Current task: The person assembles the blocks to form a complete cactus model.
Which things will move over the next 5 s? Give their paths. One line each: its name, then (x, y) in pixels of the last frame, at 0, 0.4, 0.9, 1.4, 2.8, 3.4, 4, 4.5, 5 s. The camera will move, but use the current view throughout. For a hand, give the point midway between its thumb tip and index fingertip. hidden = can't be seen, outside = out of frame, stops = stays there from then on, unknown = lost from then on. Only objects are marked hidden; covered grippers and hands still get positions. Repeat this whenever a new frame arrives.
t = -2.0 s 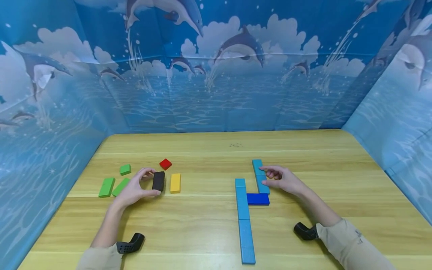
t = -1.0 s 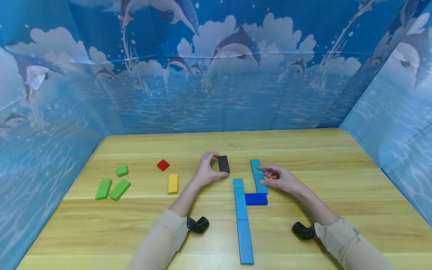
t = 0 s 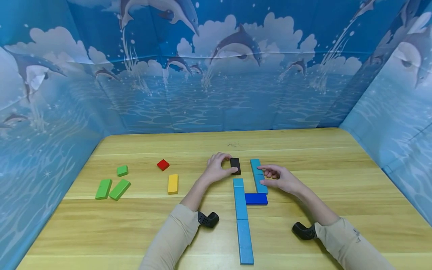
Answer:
yellow rectangular block: (173, 184) (173, 184) (173, 184) (173, 184) (173, 184) (176, 180) (207, 155) (225, 149) (233, 151)
left hand: (241, 163) (241, 165) (242, 167) (239, 163) (179, 184) (182, 181) (212, 157) (230, 149) (238, 150)

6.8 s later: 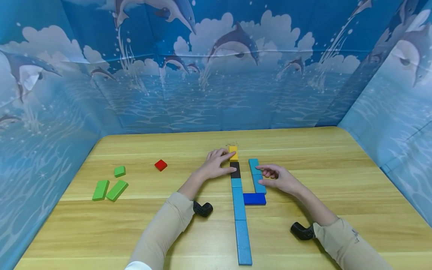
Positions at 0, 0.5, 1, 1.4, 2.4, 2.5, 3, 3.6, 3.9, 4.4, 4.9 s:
small red square block: (161, 165) (161, 165) (161, 165) (161, 165) (161, 165) (161, 165) (161, 165) (168, 161) (183, 151) (212, 143) (225, 144)
left hand: (242, 160) (242, 161) (242, 162) (240, 159) (174, 160) (171, 161) (166, 167) (174, 161) (189, 152) (217, 144) (230, 144)

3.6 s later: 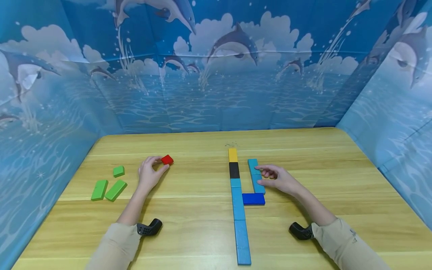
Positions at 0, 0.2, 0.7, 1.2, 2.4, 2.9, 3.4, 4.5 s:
small red square block: (167, 160) (183, 151) (211, 143) (224, 144) (230, 144) stops
left hand: (173, 161) (188, 152) (216, 144) (229, 144) (239, 146) (241, 147) (241, 148) (237, 142)

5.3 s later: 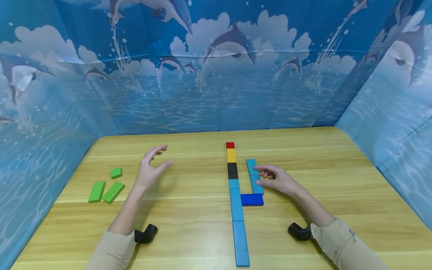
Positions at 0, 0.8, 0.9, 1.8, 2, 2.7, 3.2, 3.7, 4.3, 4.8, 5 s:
green rectangular block: (113, 193) (113, 193) (113, 193) (114, 192) (113, 192) (135, 184) (184, 175) (210, 178) (218, 180) stops
left hand: (177, 153) (120, 185) (117, 189) (118, 197) (117, 196) (138, 187) (187, 177) (213, 179) (221, 181) stops

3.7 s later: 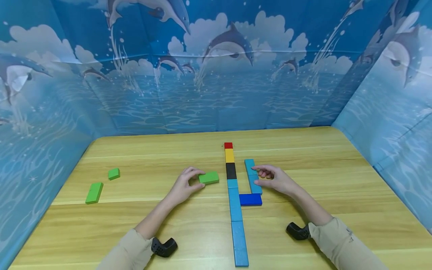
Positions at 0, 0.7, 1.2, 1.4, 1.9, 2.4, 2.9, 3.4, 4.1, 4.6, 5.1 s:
green rectangular block: (209, 178) (216, 180) stops
left hand: (212, 179) (219, 181) (220, 180) (220, 180) (216, 176) (163, 161) (107, 175) (94, 188) (102, 190) (101, 191) (98, 193)

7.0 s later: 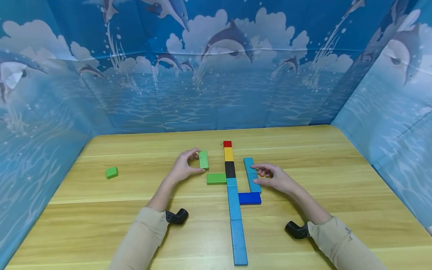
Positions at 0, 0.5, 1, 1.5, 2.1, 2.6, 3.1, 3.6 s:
left hand: (209, 160) (212, 163) (211, 161) (213, 162) (213, 164) (210, 161) (173, 153) (125, 163)

